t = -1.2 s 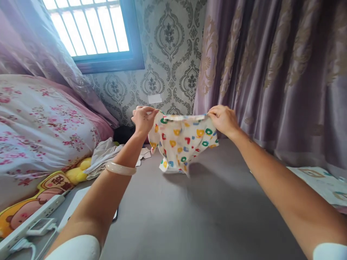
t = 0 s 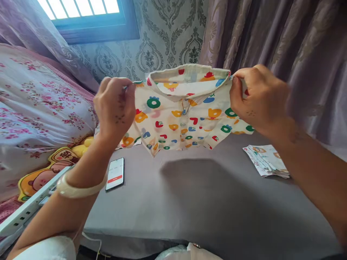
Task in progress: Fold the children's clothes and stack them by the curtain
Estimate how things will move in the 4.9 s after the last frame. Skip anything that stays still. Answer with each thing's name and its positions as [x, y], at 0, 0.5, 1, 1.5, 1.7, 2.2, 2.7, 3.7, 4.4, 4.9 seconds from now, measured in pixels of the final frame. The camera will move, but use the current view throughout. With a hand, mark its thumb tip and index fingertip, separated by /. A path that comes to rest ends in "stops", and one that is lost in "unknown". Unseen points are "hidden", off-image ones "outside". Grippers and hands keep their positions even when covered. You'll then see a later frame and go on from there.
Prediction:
white child's shirt with colorful letters: [183, 116] [183, 136] [189, 171] [189, 178] [189, 177] [186, 170] [184, 170] [183, 166] [184, 167] [183, 161]
left hand: [131, 88]/[134, 87] [125, 75]/[130, 78] [162, 130]/[162, 132] [165, 138]/[165, 140] [165, 139]/[165, 140] [165, 135]/[165, 136] [163, 137]/[161, 138] [151, 136]/[148, 136] [151, 139]/[148, 139] [150, 149]/[147, 152]
right hand: [236, 78]/[233, 79] [237, 68]/[229, 70] [205, 126]/[202, 128] [200, 136]/[199, 139] [198, 136]/[197, 139] [197, 134]/[196, 136] [197, 136]/[198, 138] [211, 136]/[212, 137] [213, 136]/[216, 137] [215, 146]/[217, 153]

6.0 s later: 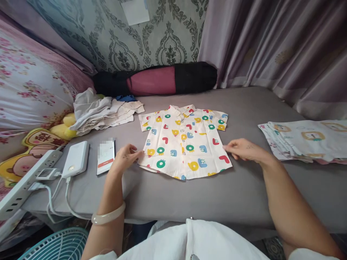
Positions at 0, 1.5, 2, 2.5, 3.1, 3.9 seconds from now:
left hand: [147, 151]/[140, 151] [175, 156]/[174, 141] [168, 150]/[161, 138] [197, 134]/[197, 126] [206, 119]/[203, 112] [212, 120]/[211, 115]
right hand: [221, 145]/[227, 150] [188, 166]/[181, 153] [192, 156]/[192, 143] [195, 152]/[203, 140] [196, 152]/[202, 139] [221, 142]/[217, 142]

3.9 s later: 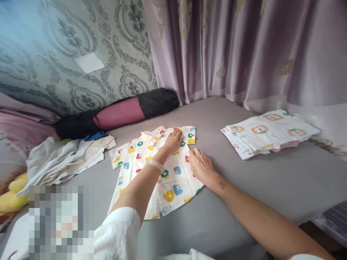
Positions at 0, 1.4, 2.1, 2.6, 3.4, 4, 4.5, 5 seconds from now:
left hand: [182, 137]/[181, 131] [192, 136]/[192, 136] [170, 132]/[168, 136] [161, 140]/[158, 142] [160, 146]/[158, 138] [160, 147]/[159, 138] [161, 148]/[162, 138] [164, 146]/[168, 145]
right hand: [191, 157]/[190, 158] [190, 159]/[194, 163] [181, 154]/[185, 164] [178, 170]/[174, 156] [171, 159]/[169, 149] [167, 139]/[167, 133] [165, 136]/[167, 132] [174, 128]/[172, 126]

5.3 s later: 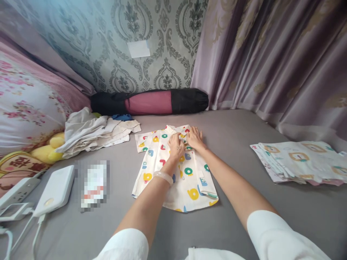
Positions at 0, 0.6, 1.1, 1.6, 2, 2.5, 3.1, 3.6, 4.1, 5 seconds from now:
left hand: [180, 142]/[183, 134] [180, 142]/[182, 135] [175, 145]/[174, 139] [163, 168]/[158, 158] [162, 168]/[159, 157] [162, 168]/[161, 157] [161, 167]/[156, 156] unknown
right hand: [189, 132]/[190, 128] [184, 138]/[187, 132] [183, 145]/[185, 138] [189, 174]/[187, 160] [182, 160]/[181, 153] [164, 139]/[167, 133] [165, 132]/[169, 127] [170, 132]/[174, 128] [174, 135]/[177, 130] [152, 140]/[156, 134]

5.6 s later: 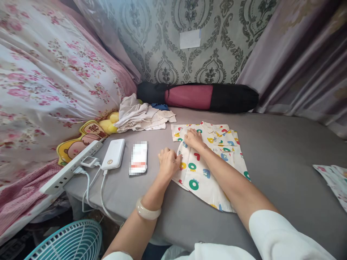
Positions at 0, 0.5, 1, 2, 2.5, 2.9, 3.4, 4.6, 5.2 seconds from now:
white child's shirt with colorful letters: [209, 164] [210, 164] [209, 164] [218, 166] [219, 166] [219, 166] [217, 166] stops
left hand: [180, 155]/[176, 160] [178, 155]/[177, 157] [178, 154]/[177, 156] [189, 150]/[186, 152] [188, 154]/[187, 154] [194, 160]/[196, 157] [204, 175]/[204, 160] [206, 178]/[205, 162] [204, 179]/[202, 161]
right hand: [186, 134]/[187, 132] [172, 137]/[175, 135] unknown

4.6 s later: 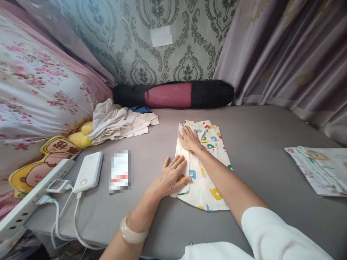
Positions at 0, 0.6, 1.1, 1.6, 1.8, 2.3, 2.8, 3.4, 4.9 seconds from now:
left hand: [192, 179]/[190, 163] [190, 181]/[188, 161] [187, 174]/[184, 161] [180, 165]/[179, 158] stops
right hand: [179, 134]/[183, 128] [186, 134]/[190, 128] [201, 128]/[199, 127] [201, 131]/[202, 131] [202, 131]/[202, 130] [196, 127]/[195, 126] [188, 131]/[188, 129] [181, 133]/[183, 126] [182, 135]/[185, 128]

